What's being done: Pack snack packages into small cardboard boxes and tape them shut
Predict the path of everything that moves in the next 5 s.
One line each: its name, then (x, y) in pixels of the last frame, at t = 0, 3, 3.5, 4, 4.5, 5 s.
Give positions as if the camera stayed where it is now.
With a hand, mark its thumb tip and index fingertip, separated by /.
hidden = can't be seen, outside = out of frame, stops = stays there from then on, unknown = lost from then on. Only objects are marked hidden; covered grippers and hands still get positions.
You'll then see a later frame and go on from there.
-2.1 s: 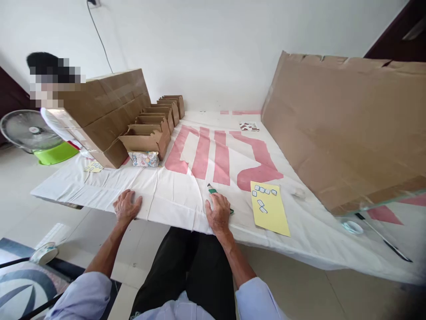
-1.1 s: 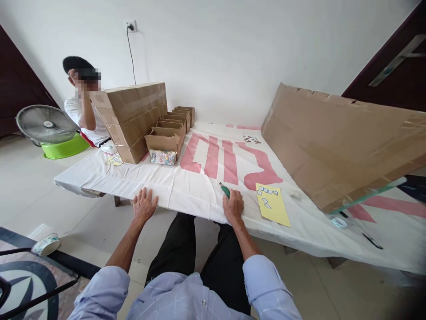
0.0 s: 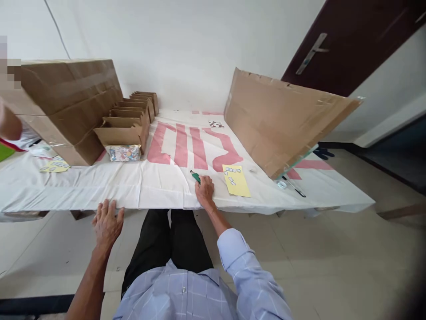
small cardboard box: hidden hidden hidden outside outside (60, 189)
left hand: (121, 208)/(116, 201) (142, 202)/(145, 195) (143, 203)/(143, 199) (143, 204)/(146, 200) (140, 208)/(142, 203) (24, 184)/(6, 187)
right hand: (198, 183)/(197, 178) (222, 187)/(217, 182) unknown

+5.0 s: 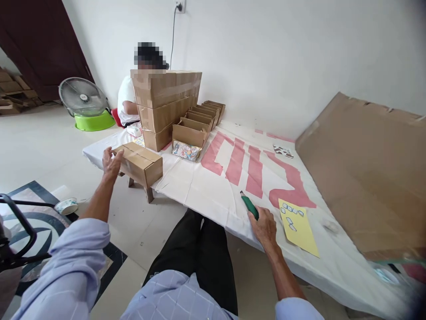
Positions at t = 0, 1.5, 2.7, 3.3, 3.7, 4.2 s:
green utility knife: (250, 206) (254, 210) (227, 182) (224, 186) (218, 183) (217, 180)
small cardboard box: (138, 164) (192, 188) (202, 191) stops
left hand: (123, 152)/(113, 150) (175, 176)/(170, 172) (183, 188)/(179, 181) (185, 188)/(178, 180) (185, 187)/(180, 179) (184, 187)/(185, 176)

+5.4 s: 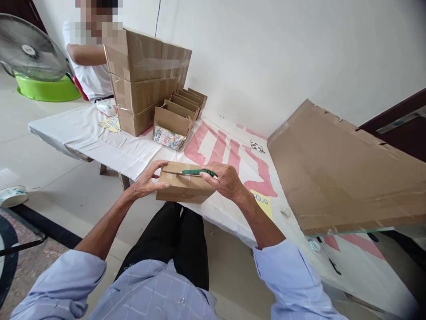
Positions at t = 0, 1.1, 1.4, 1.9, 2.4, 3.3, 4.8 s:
green utility knife: (198, 172) (233, 190) (230, 192) (237, 198) stops
left hand: (169, 183)/(169, 164) (171, 185)/(169, 159) (170, 182)/(165, 167) (173, 185)/(172, 175) (177, 173)/(176, 172) (176, 170)/(177, 174) (178, 177)/(178, 183)
right hand: (202, 171)/(198, 173) (234, 194)/(234, 192) (231, 188)/(229, 184) (207, 181)/(206, 175) (203, 180)/(199, 176) stops

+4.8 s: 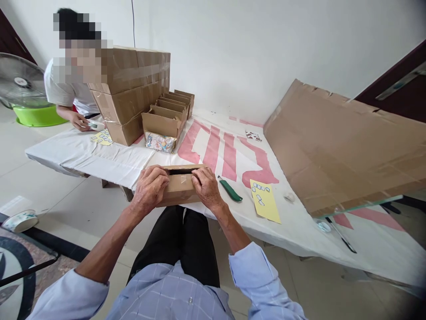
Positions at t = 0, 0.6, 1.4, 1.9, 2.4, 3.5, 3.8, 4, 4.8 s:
left hand: (167, 178)/(168, 184) (171, 180)/(171, 186) (179, 180)/(184, 180) (180, 178)/(184, 181) (180, 178)/(182, 179) (180, 176)/(182, 181) (180, 176)/(182, 180) (176, 176)/(178, 176) (174, 185)/(172, 175)

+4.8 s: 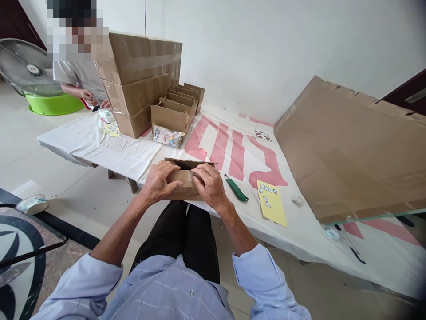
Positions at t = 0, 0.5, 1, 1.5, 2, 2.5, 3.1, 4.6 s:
left hand: (181, 181)/(180, 170) (181, 180)/(181, 171) (182, 180)/(181, 171) (181, 180)/(181, 170) (182, 180)/(181, 171) (183, 180)/(185, 174) (187, 179)/(187, 183) (185, 179)/(189, 183)
right hand: (194, 175)/(188, 172) (190, 180)/(187, 176) (191, 176)/(187, 179) (192, 175)/(189, 181) (196, 173)/(196, 178) (197, 175)/(197, 181) (193, 186)/(192, 188) (187, 181)/(191, 185)

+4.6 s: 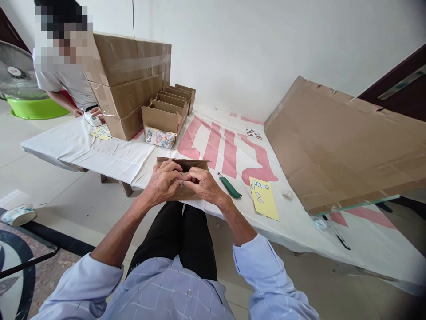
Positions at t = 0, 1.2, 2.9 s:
strip of clear tape: (182, 181) (180, 179) (206, 205)
left hand: (178, 179)/(182, 183) (179, 181)/(177, 182) (176, 189)/(172, 176)
right hand: (179, 181)/(184, 185) (178, 184)/(182, 187) (208, 208)/(204, 212)

